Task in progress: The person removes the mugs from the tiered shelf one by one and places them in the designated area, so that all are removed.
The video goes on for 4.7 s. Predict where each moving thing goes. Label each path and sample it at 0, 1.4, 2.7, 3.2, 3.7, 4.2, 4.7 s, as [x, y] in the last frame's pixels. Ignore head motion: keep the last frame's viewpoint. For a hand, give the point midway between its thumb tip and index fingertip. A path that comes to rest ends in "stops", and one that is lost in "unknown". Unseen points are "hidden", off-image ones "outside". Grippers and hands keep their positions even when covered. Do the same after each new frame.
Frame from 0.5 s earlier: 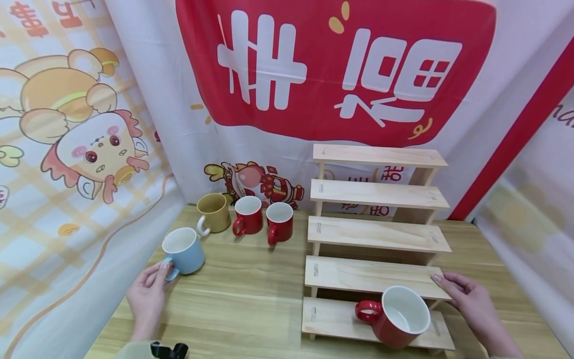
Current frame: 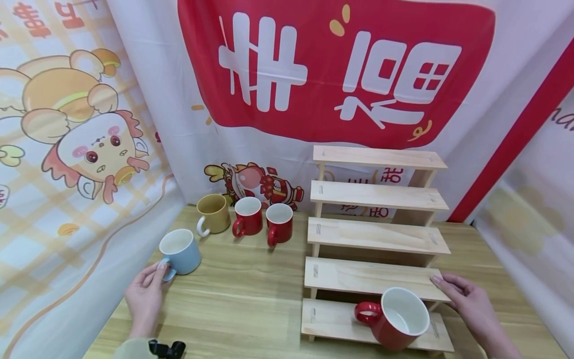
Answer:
left hand: [161, 260] [183, 229] [333, 272] [356, 296] [366, 305] [367, 308] [370, 306]

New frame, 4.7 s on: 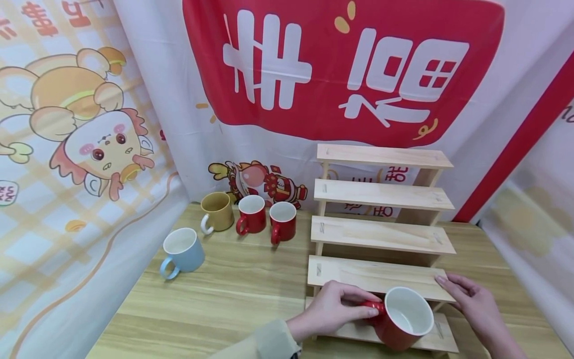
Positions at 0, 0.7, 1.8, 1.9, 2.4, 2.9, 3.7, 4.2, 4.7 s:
red mug with white interior: [404, 318] [404, 318] [388, 312] [382, 308] [337, 285] [276, 261] [223, 249] [218, 254] [217, 254]
left hand: [374, 306] [375, 307] [356, 302] [350, 298] [304, 278] [247, 263] [203, 255] [200, 259] [199, 261]

